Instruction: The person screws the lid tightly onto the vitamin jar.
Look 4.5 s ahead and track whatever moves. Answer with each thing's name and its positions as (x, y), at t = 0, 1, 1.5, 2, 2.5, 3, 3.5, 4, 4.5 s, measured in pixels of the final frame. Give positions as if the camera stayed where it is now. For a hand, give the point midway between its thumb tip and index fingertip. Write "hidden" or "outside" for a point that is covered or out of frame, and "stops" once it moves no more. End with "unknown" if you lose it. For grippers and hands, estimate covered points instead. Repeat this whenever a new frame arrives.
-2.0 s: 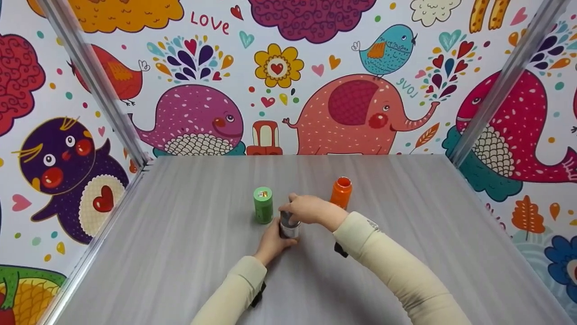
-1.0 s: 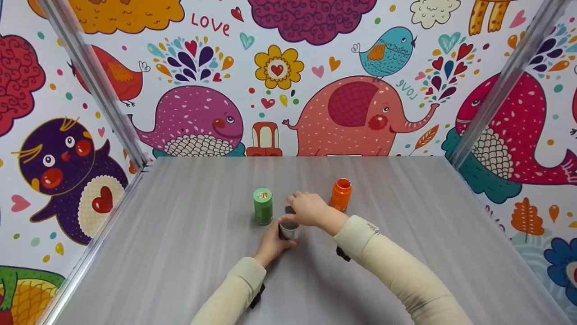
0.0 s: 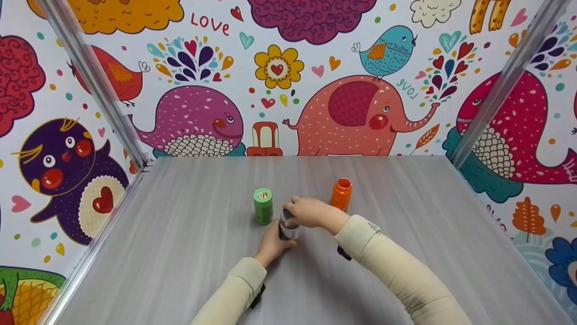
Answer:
white-labelled vitamin jar: (288, 232) (289, 233) (289, 233) (289, 233) (290, 233) (289, 233) (289, 233) (288, 233) (293, 220)
gray jar lid: (288, 217) (290, 220) (288, 220) (289, 216) (290, 220) (289, 222) (288, 222) (287, 221) (292, 206)

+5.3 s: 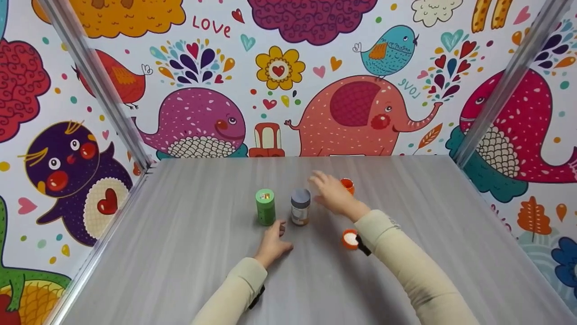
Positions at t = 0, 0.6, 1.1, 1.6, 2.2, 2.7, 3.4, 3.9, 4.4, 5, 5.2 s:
orange vitamin bottle: (347, 188) (343, 196) (343, 197) (353, 204) (369, 220) (363, 226) (351, 230) (354, 228) (354, 228) (347, 231) (343, 235)
orange bottle lid: (351, 239) (351, 239) (351, 239) (351, 239) (351, 239) (351, 239) (351, 239) (336, 250) (335, 247) (315, 243) (310, 241)
left hand: (289, 238) (288, 238) (289, 239) (289, 239) (290, 240) (291, 242) (310, 248) (334, 253) (334, 253) (313, 246) (306, 244)
right hand: (312, 194) (346, 190) (344, 194) (352, 201) (369, 217) (362, 224) (351, 228) (354, 226) (354, 226) (347, 229) (342, 233)

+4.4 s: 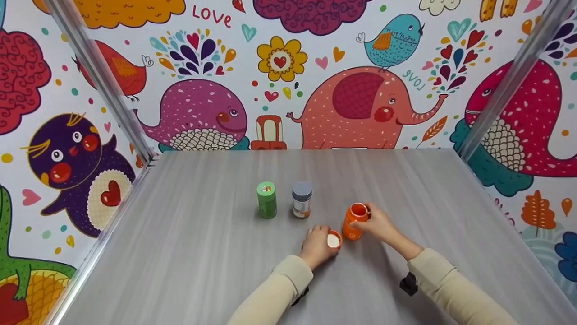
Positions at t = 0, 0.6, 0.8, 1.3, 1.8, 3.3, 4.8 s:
orange vitamin bottle: (354, 221) (348, 224) (343, 227) (333, 235) (329, 238) (327, 242) (326, 242)
orange bottle lid: (334, 240) (313, 236) (308, 234) (303, 228) (308, 223) (325, 225) (327, 225)
left hand: (335, 246) (314, 239) (307, 237) (302, 231) (309, 225) (334, 227) (329, 230)
right hand: (355, 219) (348, 222) (343, 226) (333, 234) (329, 237) stops

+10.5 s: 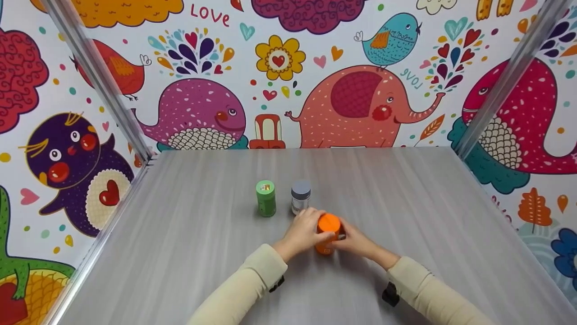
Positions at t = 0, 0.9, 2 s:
orange vitamin bottle: (326, 241) (324, 242) (330, 216)
orange bottle lid: (329, 224) (328, 224) (334, 201)
left hand: (330, 227) (330, 229) (293, 225)
right hand: (327, 235) (324, 236) (331, 215)

